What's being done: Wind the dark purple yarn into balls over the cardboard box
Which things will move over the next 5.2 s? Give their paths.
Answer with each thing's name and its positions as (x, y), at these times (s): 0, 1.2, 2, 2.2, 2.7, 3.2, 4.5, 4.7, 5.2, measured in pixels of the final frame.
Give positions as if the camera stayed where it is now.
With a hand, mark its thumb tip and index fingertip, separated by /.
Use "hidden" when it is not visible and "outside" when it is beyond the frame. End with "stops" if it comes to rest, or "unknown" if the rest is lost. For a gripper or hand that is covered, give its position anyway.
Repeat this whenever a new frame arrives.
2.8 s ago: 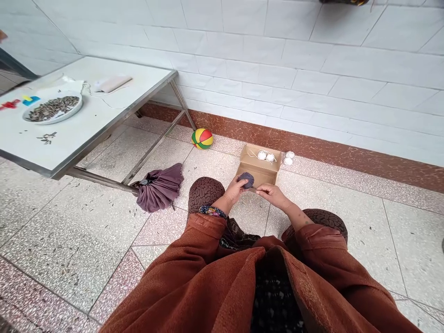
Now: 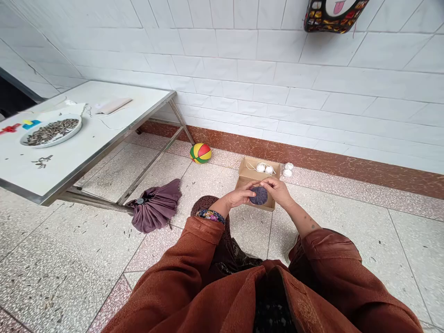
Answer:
large dark purple yarn ball: (259, 195) (257, 189) (260, 196) (250, 183) (258, 201) (252, 186) (260, 179) (268, 188) (263, 175)
left hand: (256, 196)/(263, 184) (253, 192)/(259, 176) (255, 199)/(263, 181) (249, 185)/(252, 178) (257, 205)/(263, 188) (252, 187)/(254, 179) (265, 182)/(262, 172) (268, 192)/(270, 174) (260, 177)/(265, 170)
right hand: (261, 183)/(260, 186) (261, 185)/(259, 190) (262, 186)/(262, 189) (259, 190)/(259, 193) (261, 188)/(259, 191) (257, 194)/(256, 197) (267, 175)/(266, 180) (269, 173)/(268, 178) (270, 179)/(270, 183)

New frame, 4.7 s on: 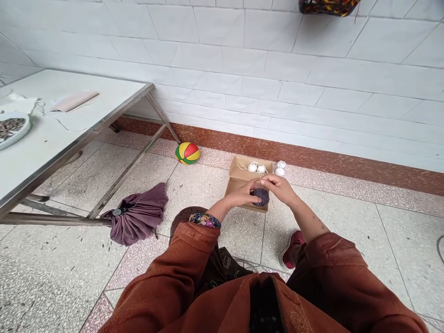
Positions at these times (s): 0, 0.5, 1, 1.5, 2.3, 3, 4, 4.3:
large dark purple yarn ball: (260, 196) (255, 183) (249, 183) (261, 192) (260, 198) (248, 184) (250, 186) (261, 200)
left hand: (261, 201)/(262, 179) (251, 185)/(256, 176) (251, 185)/(249, 176) (257, 197)/(264, 180) (259, 203)/(266, 184) (252, 187)/(247, 175) (252, 187)/(248, 175) (259, 204)/(267, 185)
right hand: (261, 181)/(260, 186) (263, 185)/(263, 189) (258, 189)/(257, 193) (263, 182)/(260, 185) (260, 184)/(258, 187) (255, 193)/(254, 196) (257, 191)/(256, 194) (259, 185)/(258, 189)

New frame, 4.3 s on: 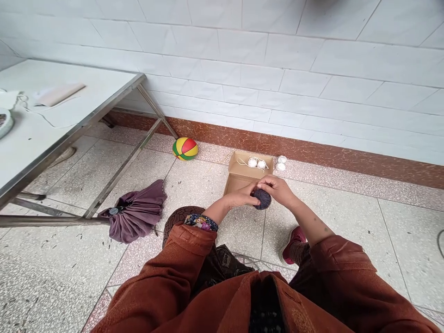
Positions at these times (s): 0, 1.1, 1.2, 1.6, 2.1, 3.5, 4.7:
large dark purple yarn ball: (262, 199) (260, 192) (257, 186) (249, 183) (263, 198) (252, 182) (255, 183)
left hand: (259, 204)/(267, 183) (258, 199)/(266, 179) (255, 193)/(261, 176) (252, 185)/(253, 176) (258, 202)/(268, 183) (253, 185)/(255, 176) (253, 188)/(256, 175)

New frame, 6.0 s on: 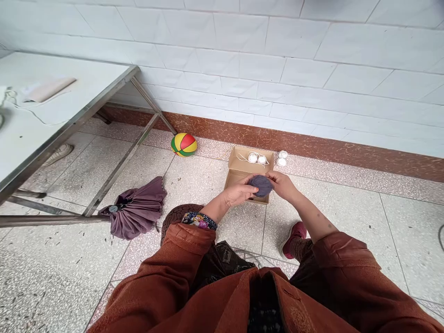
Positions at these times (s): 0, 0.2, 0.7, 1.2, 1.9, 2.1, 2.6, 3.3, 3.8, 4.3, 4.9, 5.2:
large dark purple yarn ball: (261, 186) (255, 180) (257, 190) (253, 179) (261, 194) (260, 189) (249, 181) (253, 181) (252, 185) (258, 182) (260, 170) (258, 162)
small dark purple yarn bundle: hidden hidden hidden hidden hidden hidden (254, 197) (254, 197) (264, 205) (263, 199) (262, 193) (262, 180)
left hand: (258, 191)/(264, 177) (254, 182)/(257, 173) (259, 196)/(262, 178) (251, 181)/(254, 169) (260, 201)/(266, 177) (255, 192)/(262, 170) (252, 186)/(248, 170) (251, 185)/(254, 167) (256, 192)/(253, 172) (253, 183)/(261, 166) (255, 168)/(266, 159) (254, 159)/(263, 152)
right hand: (265, 179)/(265, 183) (264, 184)/(261, 186) (259, 183)/(258, 186) (262, 185)/(257, 187) (259, 180)/(258, 183) (261, 179)/(260, 184) (256, 189)/(255, 191) (262, 182)/(259, 184) (258, 184)/(256, 187) (261, 172)/(259, 175) (264, 166)/(263, 169) (264, 161)/(263, 164)

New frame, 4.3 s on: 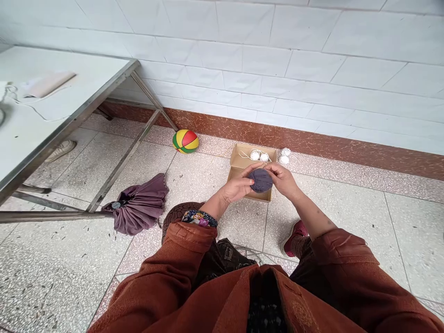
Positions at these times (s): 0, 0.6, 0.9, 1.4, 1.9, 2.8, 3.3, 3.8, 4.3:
large dark purple yarn ball: (261, 180) (264, 168) (262, 160) (263, 157) (261, 155) (261, 157) (260, 156) (250, 148) (252, 161)
small dark purple yarn bundle: (266, 198) (265, 192) (266, 179) (268, 184) (272, 178) (266, 180) (259, 187) (263, 181) (270, 179)
left hand: (256, 182)/(265, 165) (259, 167)/(270, 157) (257, 157)/(266, 150) (259, 151)/(266, 149) (257, 151)/(264, 147) (256, 152)/(263, 149) (255, 152)/(261, 149) (245, 144)/(250, 144) (256, 170)/(254, 150)
right hand: (265, 170)/(262, 174) (268, 164)/(267, 167) (267, 159)/(266, 162) (269, 159)/(267, 162) (269, 162)/(271, 167) (267, 165)/(266, 169) (266, 164)/(266, 169) (262, 169)/(259, 173) (263, 170)/(262, 176)

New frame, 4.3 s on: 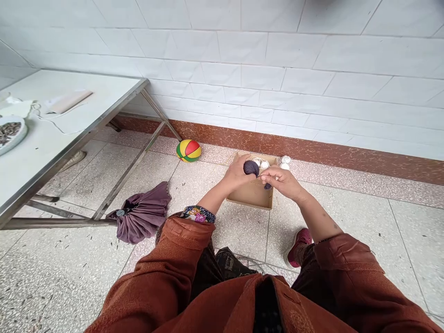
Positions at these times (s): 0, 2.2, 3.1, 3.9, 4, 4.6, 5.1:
large dark purple yarn ball: (251, 168) (255, 179) (260, 181) (258, 193) (259, 193) (268, 199) (268, 199)
small dark purple yarn bundle: (268, 186) (272, 176) (288, 169) (277, 174) (274, 175) (255, 221) (261, 243)
left hand: (255, 177)/(253, 158) (247, 176)/(267, 167) (259, 179)/(261, 174) (263, 189)/(259, 190) (263, 190)/(258, 189) (256, 231)/(256, 224) (261, 257)/(261, 240)
right hand: (261, 177)/(260, 182) (270, 166)/(259, 168) (284, 172)/(280, 161) (272, 178)/(268, 173) (271, 179)/(268, 174) (250, 227)/(250, 209) (262, 252)/(265, 233)

